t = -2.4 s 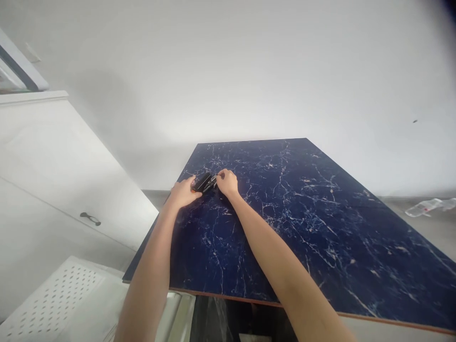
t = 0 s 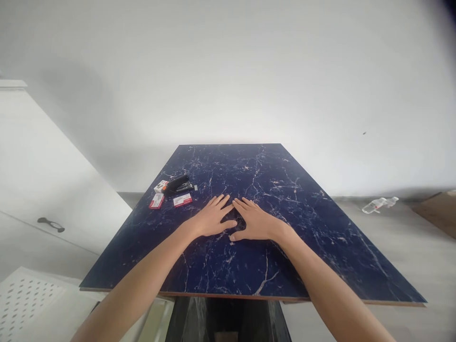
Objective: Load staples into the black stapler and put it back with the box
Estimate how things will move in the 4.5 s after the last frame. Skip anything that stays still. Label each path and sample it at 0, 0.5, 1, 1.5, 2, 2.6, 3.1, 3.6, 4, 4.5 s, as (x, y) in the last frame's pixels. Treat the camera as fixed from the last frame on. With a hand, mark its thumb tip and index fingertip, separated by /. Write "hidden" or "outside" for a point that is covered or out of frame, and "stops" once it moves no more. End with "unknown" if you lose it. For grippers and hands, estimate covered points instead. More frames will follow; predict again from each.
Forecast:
black stapler: (177, 184) (177, 184) (177, 184) (177, 184) (179, 183) (193, 186) (194, 186) (230, 208) stops
red and white staple box: (182, 200) (182, 200) (182, 200) (182, 200) (182, 200) (184, 201) (191, 201) (216, 225) stops
red and white staple box: (157, 200) (157, 200) (157, 200) (157, 200) hidden hidden hidden hidden (198, 219) (198, 221)
small white printed box: (161, 186) (161, 186) (161, 186) (161, 186) hidden hidden hidden (226, 201) (223, 197) (223, 197)
silver strip of staples: (195, 187) (195, 187) (195, 187) (195, 187) (195, 187) (202, 193) (204, 193) (230, 221) stops
right hand: (233, 237)/(232, 200) (232, 233)/(232, 198) (231, 230)/(230, 200) (232, 229)/(230, 202) (231, 227)/(230, 204) (231, 225)/(230, 204) (232, 224)/(230, 204) (236, 211)/(238, 210) (241, 215)/(244, 213) (244, 215)/(245, 214)

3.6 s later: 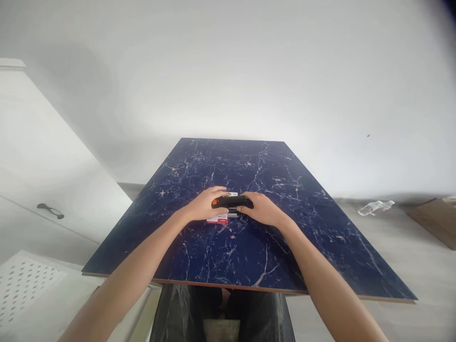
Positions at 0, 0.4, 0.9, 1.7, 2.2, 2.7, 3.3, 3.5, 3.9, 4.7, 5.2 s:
silver strip of staples: (232, 216) (232, 215) (232, 215) (232, 214) (257, 187) (252, 190) (249, 195) (249, 196) (246, 198) stops
left hand: (227, 208)/(231, 194) (216, 200)/(218, 202) (216, 201)/(218, 203) (218, 203)/(219, 193) stops
right hand: (238, 206)/(240, 205) (243, 210)/(246, 208) (246, 210)/(247, 209) (234, 216)/(234, 215) (262, 188)/(263, 191) (255, 192)/(256, 192) (252, 196)/(251, 192) (251, 196)/(251, 195) (249, 200)/(248, 199) (250, 200)/(248, 200) (253, 202)/(249, 197)

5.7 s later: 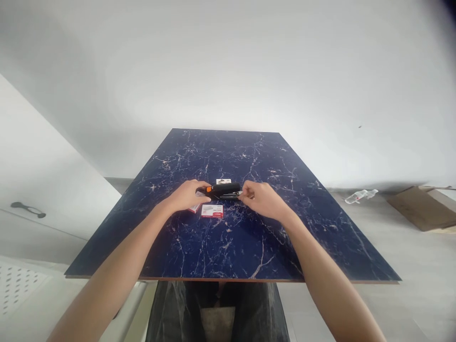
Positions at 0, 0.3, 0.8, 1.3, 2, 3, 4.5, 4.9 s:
black stapler: (224, 190) (224, 190) (224, 187) (238, 194) stops
red and white staple box: (212, 211) (212, 211) (212, 211) (215, 206) (222, 208) (229, 210) stops
red and white staple box: (195, 209) (195, 209) hidden hidden hidden (197, 201) (227, 202) (227, 202)
left hand: (210, 199)/(212, 188) (210, 199)/(212, 188) (216, 200)/(217, 184) (223, 213)/(224, 199) (217, 221)/(230, 195) (204, 213)/(214, 193) (228, 197)/(230, 184) (218, 189)/(225, 184)
right hand: (244, 195)/(247, 196) (254, 191)/(256, 192) (242, 190)/(249, 190) (238, 188)/(242, 190) (238, 190)/(243, 192) stops

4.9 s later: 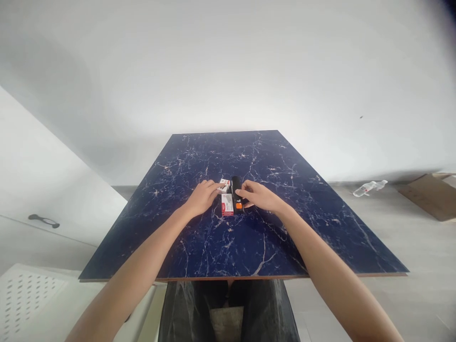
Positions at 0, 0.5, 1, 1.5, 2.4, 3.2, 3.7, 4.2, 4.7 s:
black stapler: (237, 193) (237, 193) (237, 194) (257, 183) (311, 172) stops
red and white staple box: (227, 213) (228, 212) (228, 213) (249, 199) (300, 186) stops
red and white staple box: (227, 202) (227, 201) (227, 203) (247, 191) (299, 180) stops
small white printed box: (224, 185) (226, 187) (226, 187) (245, 178) (293, 169) stops
left hand: (218, 190)/(225, 185) (229, 218)/(228, 182) (225, 219)/(226, 180) (247, 205)/(243, 171) (270, 179)/(266, 184) (229, 199)/(229, 202) stops
right hand: (236, 191)/(242, 194) (236, 191)/(242, 194) (236, 191)/(239, 188) (255, 182)/(255, 178) (276, 165)/(270, 164) (235, 200)/(234, 203) stops

